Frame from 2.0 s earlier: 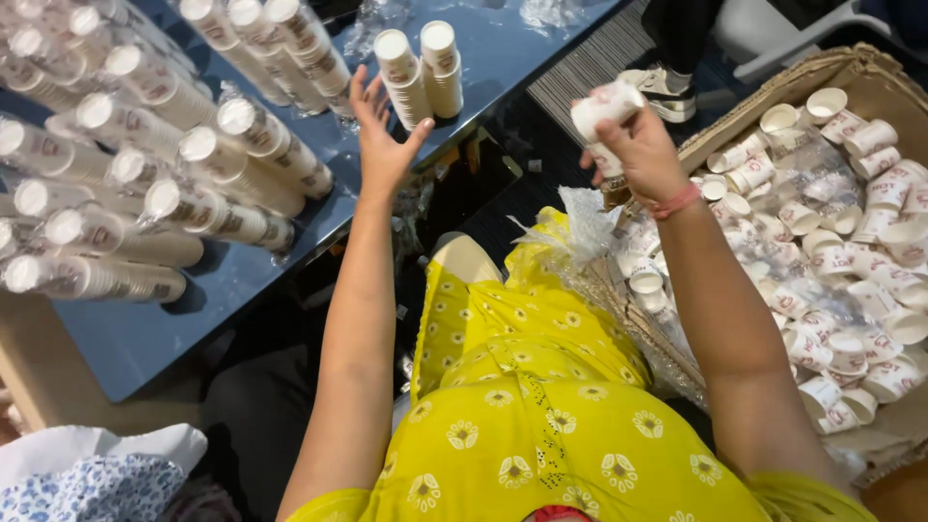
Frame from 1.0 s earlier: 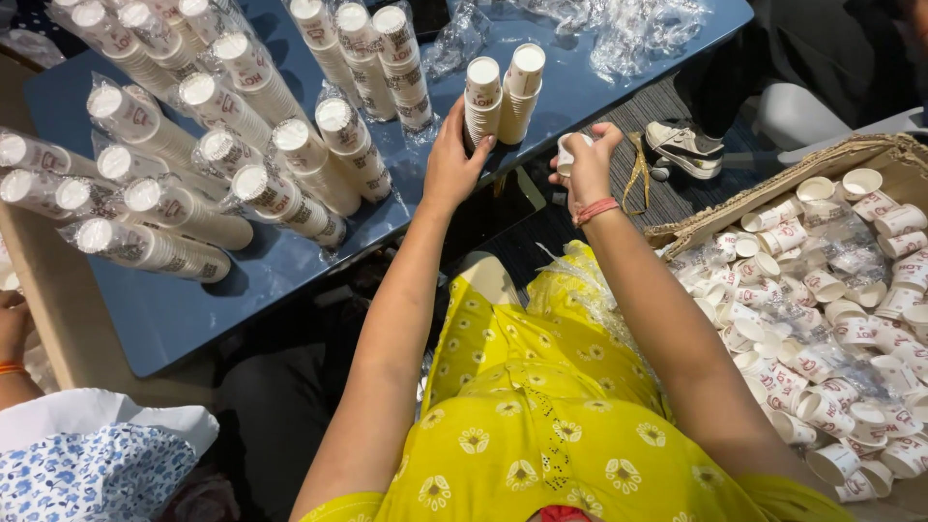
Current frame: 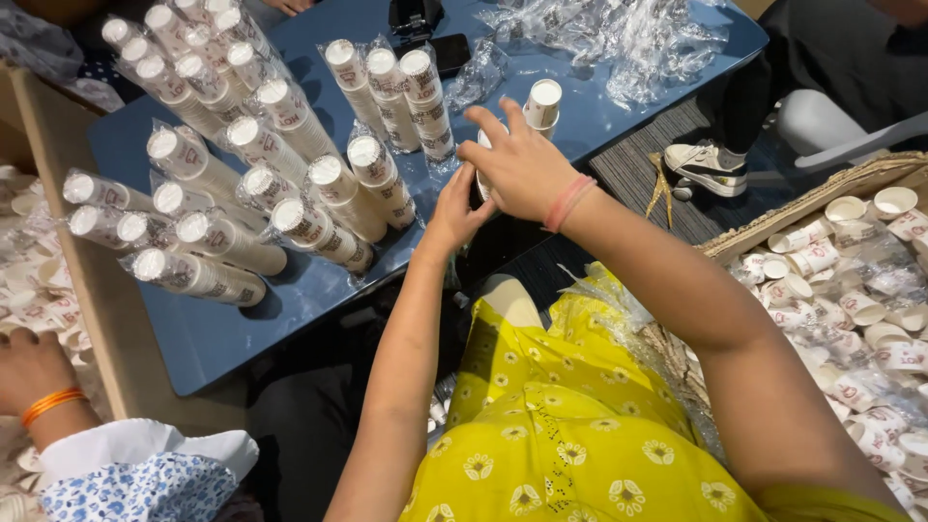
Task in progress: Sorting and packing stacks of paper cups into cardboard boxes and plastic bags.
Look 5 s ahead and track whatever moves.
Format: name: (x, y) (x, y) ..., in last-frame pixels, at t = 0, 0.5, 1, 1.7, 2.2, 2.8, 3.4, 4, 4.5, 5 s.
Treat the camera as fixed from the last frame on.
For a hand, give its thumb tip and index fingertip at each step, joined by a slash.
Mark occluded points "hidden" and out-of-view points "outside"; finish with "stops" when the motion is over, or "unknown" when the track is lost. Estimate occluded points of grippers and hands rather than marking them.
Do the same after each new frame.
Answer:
stack of white paper cups: (486, 162) (495, 158) (504, 151) (517, 160) (516, 163) (531, 157) stops
bunch of nested printed paper cups: hidden hidden hidden hidden hidden (842, 305) (633, 320) (635, 315) (615, 291) (636, 290)
white printed paper cup: hidden hidden hidden hidden hidden hidden hidden (566, 289) (564, 317) (573, 326)
left hand: (498, 197)/(482, 153) (499, 202)/(473, 146) (500, 194)/(475, 138) (504, 201)/(485, 153) (499, 206)/(474, 151) (480, 266)/(427, 234) (619, 310)/(615, 268) (542, 277)/(573, 271) (575, 315)/(577, 308) (558, 310)/(578, 317)
right hand: (490, 183)/(472, 159) (766, 287)/(807, 267) (745, 306)/(786, 281) (747, 304)/(777, 265) (747, 302)/(755, 272) (826, 306)/(843, 296) (629, 334)/(628, 297) (623, 326)/(638, 316) (586, 323)/(607, 313) (590, 323)/(624, 318)

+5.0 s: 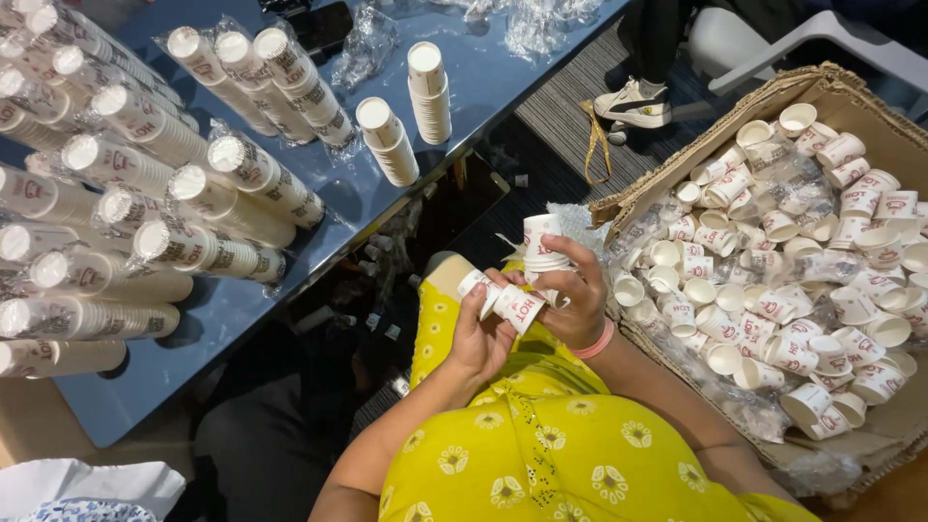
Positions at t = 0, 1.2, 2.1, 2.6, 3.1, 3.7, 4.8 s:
bunch of nested printed paper cups: (548, 252) (593, 119) (526, 263) (493, 280) (333, 182) (334, 188) (346, 185)
white printed paper cup: (497, 299) (422, 241) (375, 126) hidden hidden hidden hidden
white printed paper cup: hidden (608, 180) (546, 299) (514, 316) (528, 301) (530, 296) (450, 41)
left hand: (479, 286)/(502, 288) (416, 238)/(425, 222) (410, 131)/(369, 113) (487, 286)/(480, 248) (351, 193)/(311, 149) (358, 194)/(312, 171) (366, 189)/(332, 165)
right hand: (511, 293)/(540, 283) (551, 205)/(602, 171) (522, 314)/(543, 294) (490, 331)/(499, 310) (512, 316)/(535, 279) (511, 311)/(525, 265) (439, 72)/(446, 24)

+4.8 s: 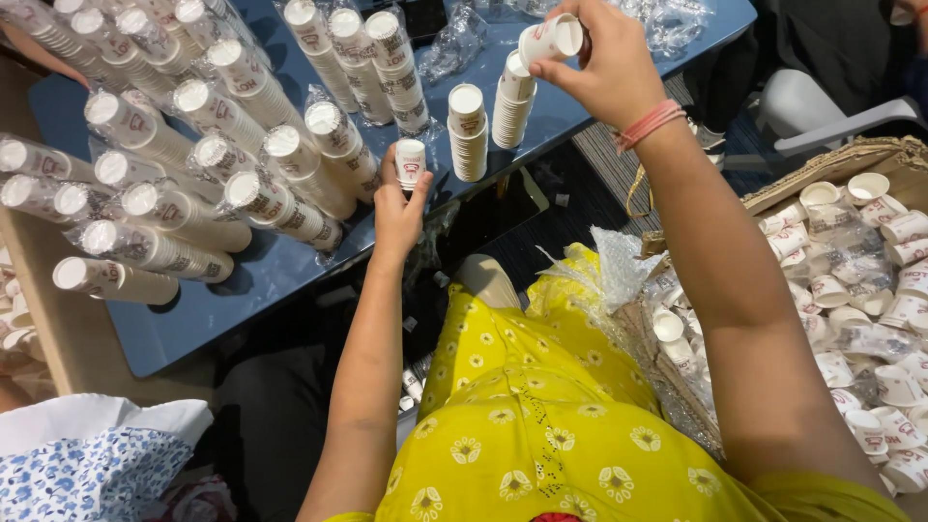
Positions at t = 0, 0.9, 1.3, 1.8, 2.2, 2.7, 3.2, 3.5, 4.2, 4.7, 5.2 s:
stack of white paper cups: (467, 133) (467, 133) (467, 133) (467, 133) (467, 133) (467, 133) (467, 133) (467, 133) (467, 133) (463, 102) (456, 106)
stack of white paper cups: (513, 103) (516, 99) (509, 106) (509, 107) (514, 108) (514, 108) (514, 108) (514, 108) (514, 108) (498, 108) (495, 97)
bunch of nested printed paper cups: (410, 164) (417, 168) (410, 164) (430, 100) (394, 105) (473, 181) (502, 205) (508, 206) (427, 108) (462, 79) hidden
white printed paper cup: (551, 41) (520, 69) hidden hidden hidden hidden hidden hidden hidden hidden hidden
left hand: (429, 171)/(400, 142) (434, 174)/(404, 148) (427, 179)/(395, 146) (463, 124)/(409, 73) (426, 107)/(389, 84) (483, 198)/(457, 155) (505, 234)/(484, 176) (510, 237)/(487, 182) (450, 135)/(404, 114) (482, 101)/(448, 69) (476, 117)/(439, 85)
right hand: (533, 69)/(550, 24) (494, 150)/(511, 112) (494, 159)/(506, 114) (496, 168)/(499, 114) (498, 171)/(543, 127) (493, 237)/(517, 181) (499, 223)/(509, 177) (506, 222)/(514, 176) (551, 74)/(579, 26) (491, 107)/(483, 50) (483, 114)/(504, 45)

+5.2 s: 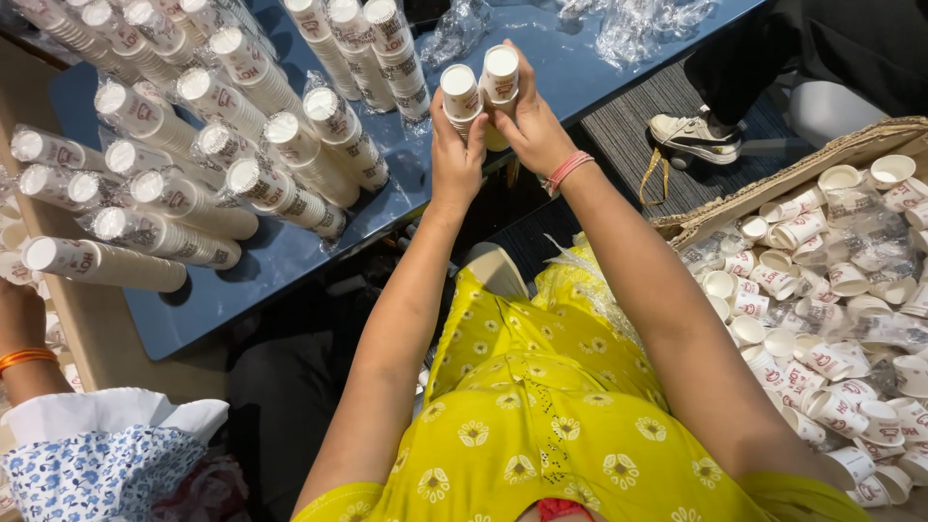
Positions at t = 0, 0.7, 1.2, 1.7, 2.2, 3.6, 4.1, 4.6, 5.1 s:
clear plastic sleeve: hidden hidden (627, 32) (642, 57) (522, 213) (566, 223) (536, 208) (517, 245) (526, 232)
left hand: (483, 115)/(446, 82) (480, 143)/(453, 104) (491, 166)/(447, 99) (483, 186)/(427, 135) (558, 276)/(563, 229) (469, 242)/(462, 188) (502, 250)/(492, 198) (490, 248)/(513, 239) (488, 238)/(493, 228)
right hand: (491, 112)/(512, 41) (505, 138)/(508, 94) (601, 96)/(612, 63) (607, 134)/(617, 92) (552, 284)/(541, 274) (543, 243)/(529, 220) (548, 226)/(549, 206) (545, 232)/(554, 216) (528, 231)/(529, 208)

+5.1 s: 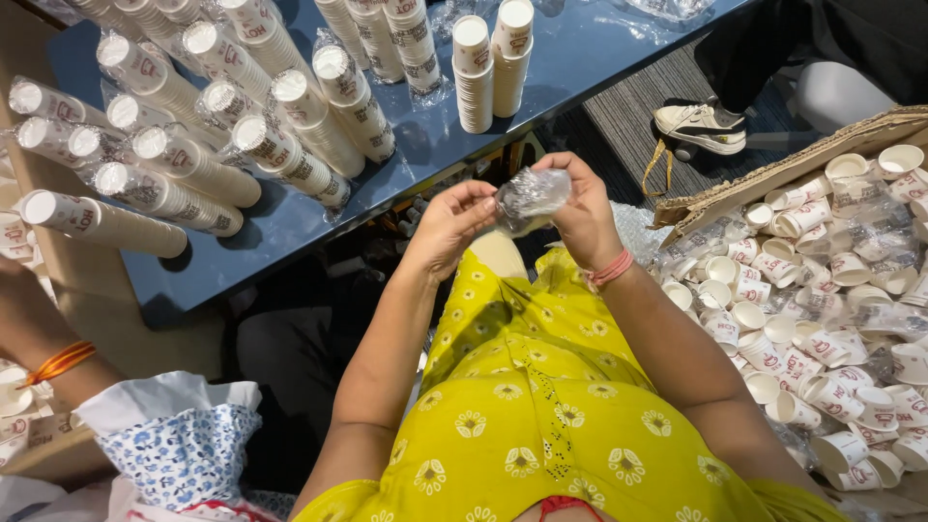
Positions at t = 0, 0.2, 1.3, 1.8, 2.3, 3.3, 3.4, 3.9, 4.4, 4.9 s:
stack of white paper cups: (473, 75) (473, 75) (480, 77) (485, 80) (489, 77) (503, 125) (494, 154) (470, 293) (524, 303) (528, 287)
clear plastic sleeve: (532, 197) (516, 143) (475, 14) (481, 43) (490, 68) (509, 120) (498, 152) (479, 295) (533, 303) (538, 286)
left hand: (493, 204)/(498, 195) (467, 145)/(464, 129) (453, 33)/(462, 27) (458, 70)/(463, 65) (467, 109)/(465, 100) (476, 142)/(473, 127) (488, 145)/(484, 129) (517, 217)/(508, 205) (500, 258)/(517, 251) (530, 280)/(522, 242)
right hand: (534, 197)/(536, 173) (522, 155)/(526, 123) (504, 46)/(509, 37) (513, 84)/(511, 73) (514, 119)/(514, 105) (507, 142)/(508, 131) (511, 142)/(509, 139) (511, 232)/(512, 228) (537, 252)/(521, 244) (532, 279)/(536, 254)

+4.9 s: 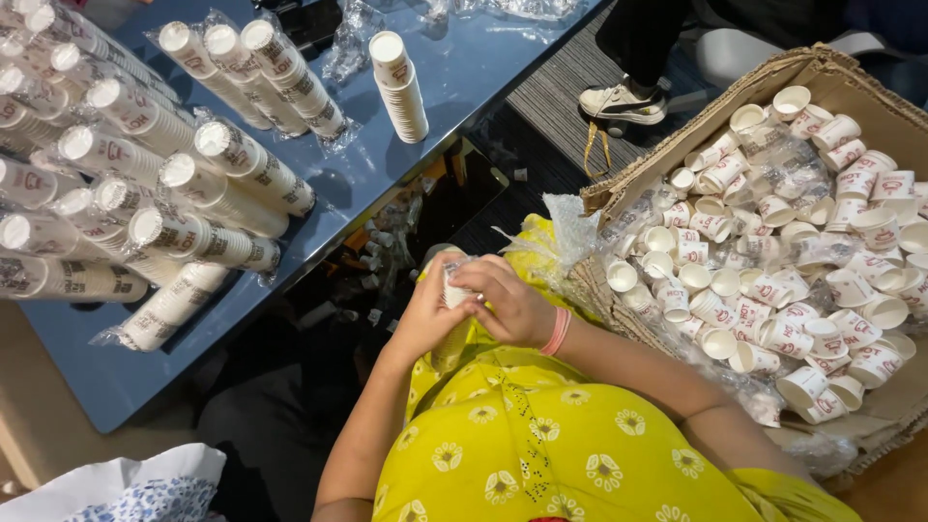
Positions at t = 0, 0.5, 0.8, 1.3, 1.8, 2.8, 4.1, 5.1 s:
stack of white paper cups: (455, 312) (450, 333) (463, 331) (452, 239) (319, 131) (325, 144) stops
clear plastic sleeve: (455, 312) (450, 333) (463, 331) (452, 234) (319, 131) (325, 144) stops
clear plastic sleeve: hidden hidden hidden hidden hidden (640, 229) (750, 184) (506, 253)
left hand: (477, 297)/(463, 262) (465, 289)/(479, 271) (466, 281)/(457, 265) (456, 272)/(432, 230) (357, 163)/(321, 150) (674, 108)/(651, 8) (510, 301)/(515, 269) (451, 268)/(444, 276)
right hand: (473, 297)/(467, 274) (479, 273)/(470, 252) (478, 271)/(467, 269) (469, 241)/(446, 233) (461, 282)/(450, 260) (653, 268)/(646, 238) (767, 223)/(766, 222) (565, 265)/(557, 245)

